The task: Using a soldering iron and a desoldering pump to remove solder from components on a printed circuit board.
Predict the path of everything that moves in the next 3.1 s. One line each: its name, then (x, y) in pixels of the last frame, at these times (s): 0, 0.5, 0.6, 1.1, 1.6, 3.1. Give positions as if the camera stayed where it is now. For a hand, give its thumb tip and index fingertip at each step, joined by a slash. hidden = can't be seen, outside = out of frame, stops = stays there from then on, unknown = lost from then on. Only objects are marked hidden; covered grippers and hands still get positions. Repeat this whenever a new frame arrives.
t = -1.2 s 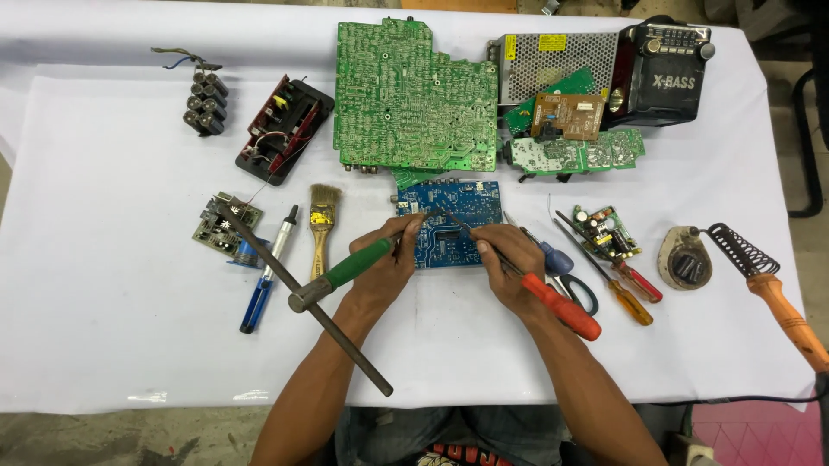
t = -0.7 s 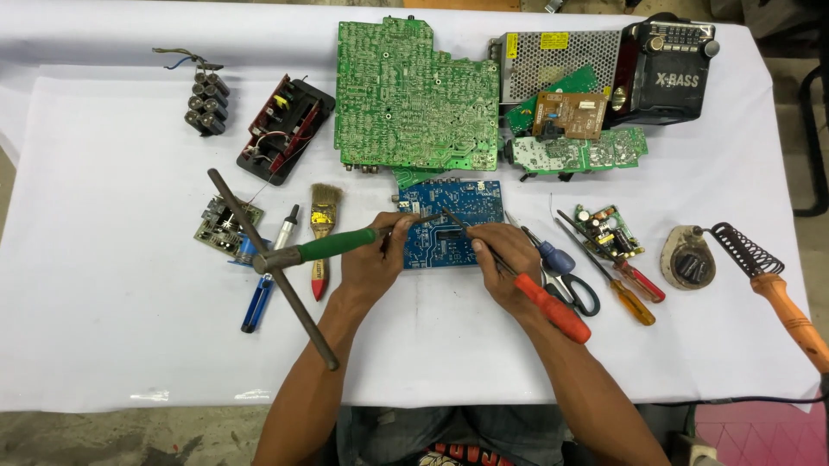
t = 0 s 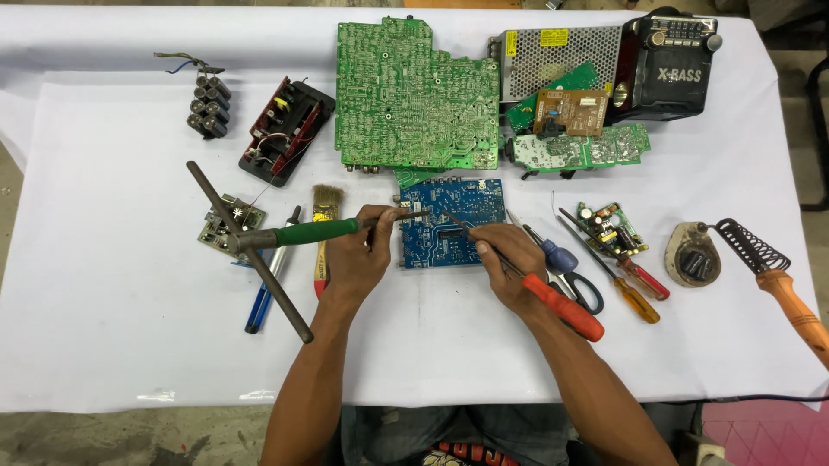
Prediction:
T-handle wrench with green grip: (302, 234) (313, 238) (323, 232) (313, 210) (308, 236) (299, 240)
large screwdriver with orange-red handle: (538, 286) (535, 279) (532, 281) (536, 277) (546, 272) (553, 268)
left hand: (391, 211)/(400, 217) (409, 219)/(419, 221) (416, 220)/(427, 224) (407, 212)/(420, 220) (401, 209)/(413, 214) (395, 206)/(409, 208)
right hand: (480, 240)/(470, 232) (488, 231)/(480, 224) (481, 235)/(471, 228) (486, 233)/(478, 227) (501, 223)/(492, 215) (505, 222)/(495, 216)

